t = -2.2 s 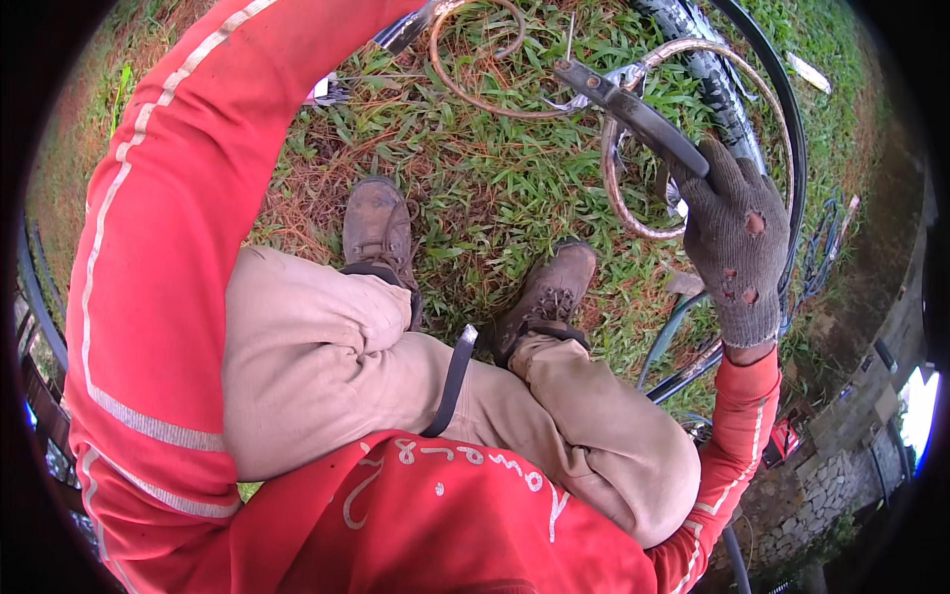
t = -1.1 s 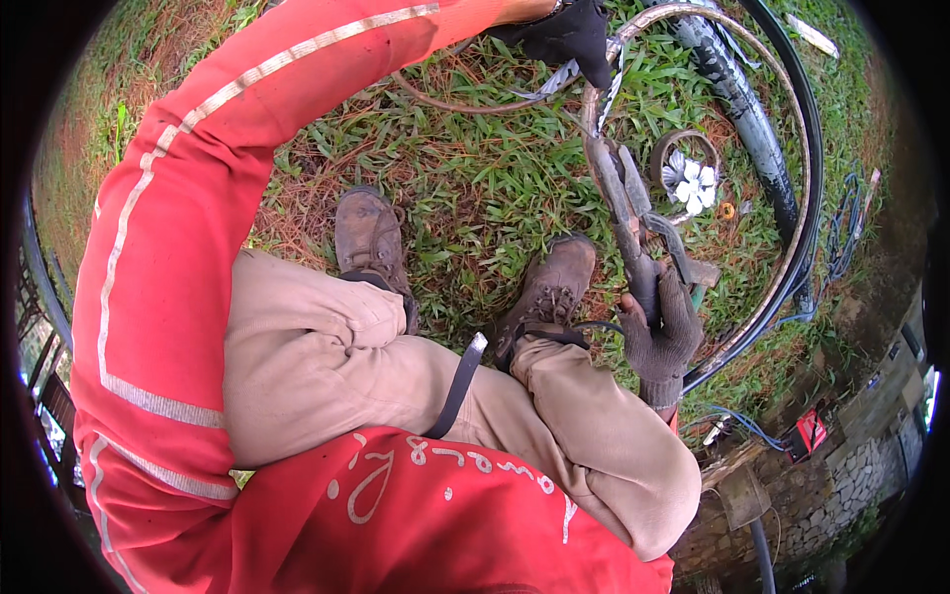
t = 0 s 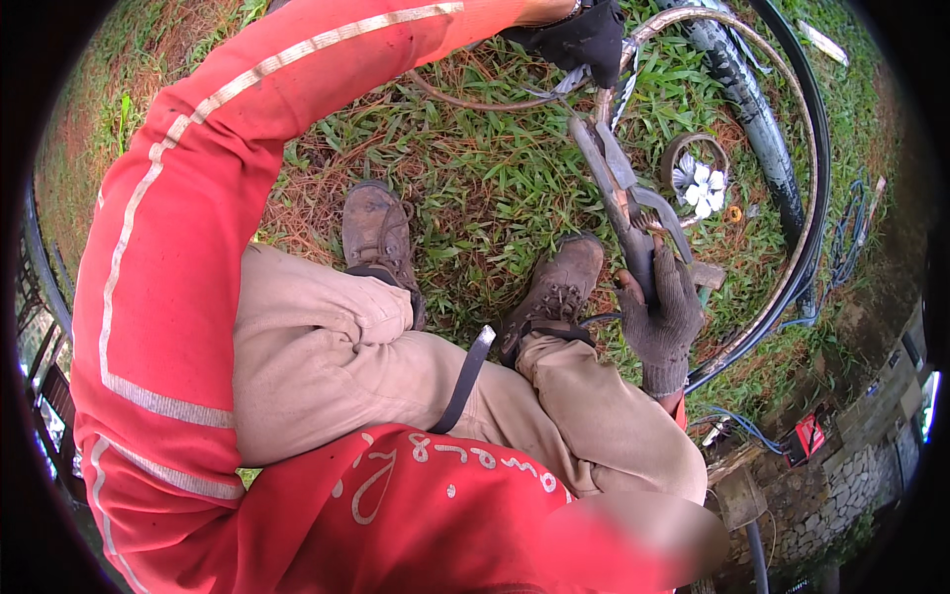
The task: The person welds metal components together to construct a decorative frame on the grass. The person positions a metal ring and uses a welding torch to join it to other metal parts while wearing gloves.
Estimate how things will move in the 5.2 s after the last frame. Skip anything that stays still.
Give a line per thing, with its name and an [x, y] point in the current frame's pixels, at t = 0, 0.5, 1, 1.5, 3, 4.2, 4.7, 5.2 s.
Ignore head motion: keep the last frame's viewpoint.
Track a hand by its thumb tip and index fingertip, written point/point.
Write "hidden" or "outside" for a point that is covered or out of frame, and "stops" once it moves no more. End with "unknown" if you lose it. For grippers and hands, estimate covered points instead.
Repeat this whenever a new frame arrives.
welding electrode holder: [623, 208] [627, 210] [633, 206] [625, 206] [598, 233] [600, 236] [606, 238] [628, 250]
left hand: [600, 85]/[576, 63] [607, 76]/[581, 59] [605, 79]/[586, 62] [602, 82]/[589, 66] [611, 88]/[570, 66] [605, 90]/[565, 64] [599, 80]/[542, 48] [596, 78]/[549, 53]
right hand: [627, 278]/[658, 239] [626, 276]/[658, 237] [632, 280]/[665, 242] [626, 275]/[660, 238] [606, 300]/[632, 260] [607, 303]/[635, 265] [606, 309]/[635, 264] [617, 313]/[639, 279]

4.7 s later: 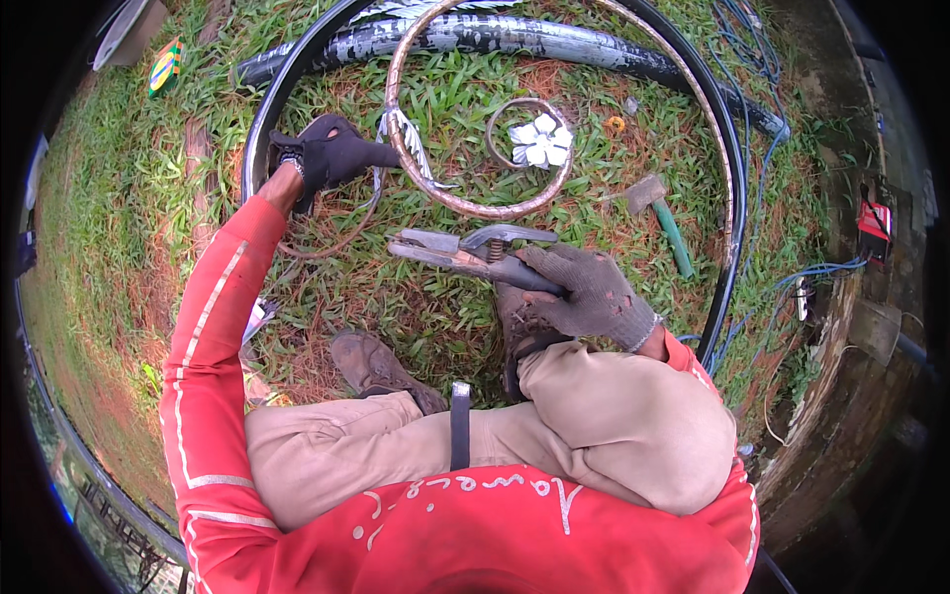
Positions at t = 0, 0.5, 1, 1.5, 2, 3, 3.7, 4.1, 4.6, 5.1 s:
welding electrode holder: [472, 258] [490, 252] [479, 261] [512, 247] [656, 168] [620, 185] [607, 199] stops
silver metal leaf ornament: hidden [448, 3] [448, 3] [448, 3] [448, 3] [448, 3] outside outside outside [546, 4]
silver metal leaf ornament: hidden [420, 6] [420, 6] [420, 6] [420, 6] [420, 6] [428, 5] [434, 3] outside [543, 4]
left hand: [395, 154]/[346, 171] [390, 156]/[351, 172] [396, 159]/[349, 170] [395, 163]/[354, 163] [392, 48]/[379, 37] [413, 14]/[404, 18] [399, 19]/[394, 19] [417, 1]/[405, 1] outside [476, 7]/outside
right hand: [533, 303]/[521, 252] [540, 300]/[529, 261] [539, 303]/[534, 255] [562, 291]/[566, 242] [639, 226]/[650, 199] [617, 230]/[619, 229] [474, 29]/[490, 26] [463, 21]/[482, 26] [489, 35]/[511, 16] [584, 39]/[582, 31]

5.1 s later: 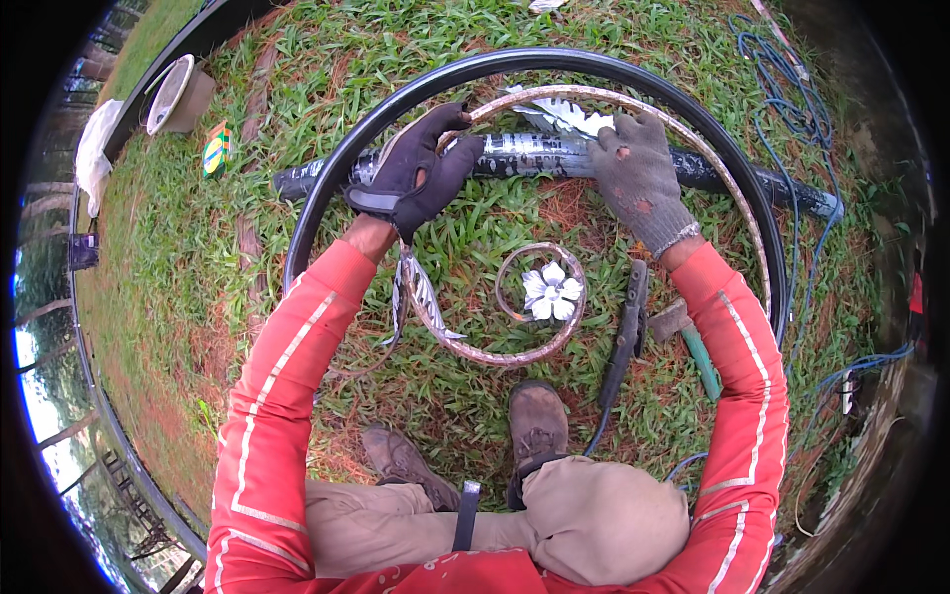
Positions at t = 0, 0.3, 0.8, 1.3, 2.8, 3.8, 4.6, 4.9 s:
welding electrode holder: [629, 330] [629, 330] [629, 330] [630, 321] hidden [803, 401] stops
silver metal leaf ornament: [567, 117] [589, 149] [568, 199] [323, 195] hidden [727, 321] [732, 414] [727, 467]
silver metal leaf ornament: [561, 122] [581, 165] [558, 207] [290, 218] hidden [711, 302] [703, 409] [701, 439]
left hand: [480, 146]/[464, 117] [523, 196]/[510, 121] [576, 273]/[601, 219] [284, 196]/[292, 177] [724, 199]/[724, 211] [761, 280]/[744, 288] [739, 393]/[737, 383] [733, 428]/[736, 417]
right hand: [607, 161]/[606, 149] [664, 195]/[657, 167] [636, 320]/[610, 268] [610, 370]/[640, 353] unknown

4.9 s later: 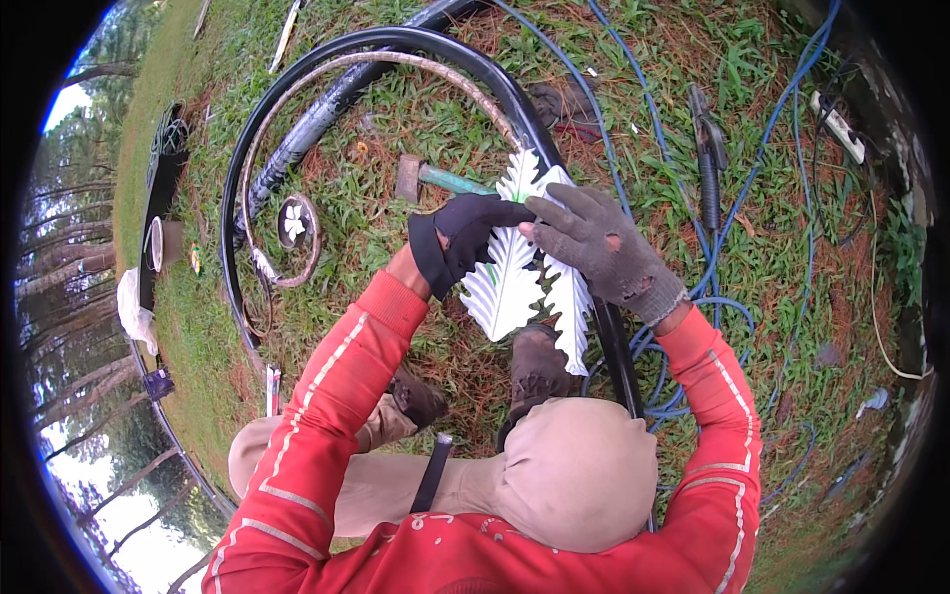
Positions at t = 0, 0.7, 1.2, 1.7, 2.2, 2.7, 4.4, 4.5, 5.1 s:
silver metal leaf ornament: [568, 290] [555, 114] [561, 136] [566, 159] [565, 161] [564, 149] stops
silver metal leaf ornament: [505, 267] [485, 254] [502, 181] [538, 178] [540, 184] [542, 179] [546, 193] stops
left hand: [508, 231]/[533, 218] [507, 249]/[502, 231] [506, 146]/[514, 157] [532, 135]/[555, 142] [531, 140]/[557, 146] [530, 131]/[555, 137] [573, 161]/[567, 159] [575, 165]/[568, 161] [573, 169]/[569, 166]
right hand: [566, 247]/[526, 230] [546, 140]/[564, 139] [555, 155]/[544, 147] [572, 162]/[564, 156] [575, 178]/[569, 155] [571, 163]/[566, 146] [596, 228]/[591, 220] stops

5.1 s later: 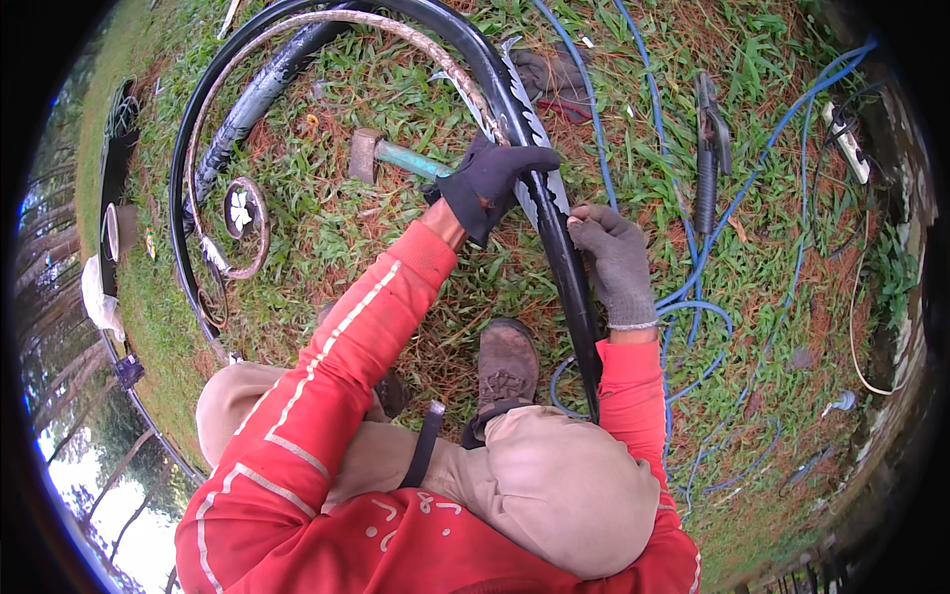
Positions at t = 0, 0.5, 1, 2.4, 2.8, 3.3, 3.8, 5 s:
welding electrode holder: [710, 146] [710, 146] [710, 146] [710, 146] [710, 146] [718, 136] [733, 286] [637, 331]
silver metal leaf ornament: [536, 131] [534, 129] [538, 128] [560, 184] [557, 178] [539, 135] [535, 132] [526, 132]
silver metal leaf ornament: [520, 190] [521, 194] [524, 194] [526, 193] [524, 192] [520, 192] [519, 190] [505, 177]
left hand: [553, 158]/[548, 152] [545, 159]/[541, 155] [543, 165]/[557, 152] [554, 148]/[551, 149] [555, 146]/[551, 151] [549, 154]/[547, 148] [547, 155]/[545, 149] [524, 145]/[533, 150]
right hand: [574, 224]/[569, 217] [674, 206]/[682, 196] [615, 216]/[655, 197] [536, 235]/[566, 231] [658, 190]/[721, 173] [696, 167]/[715, 173] [695, 336]/[685, 344] [628, 391]/[625, 362]

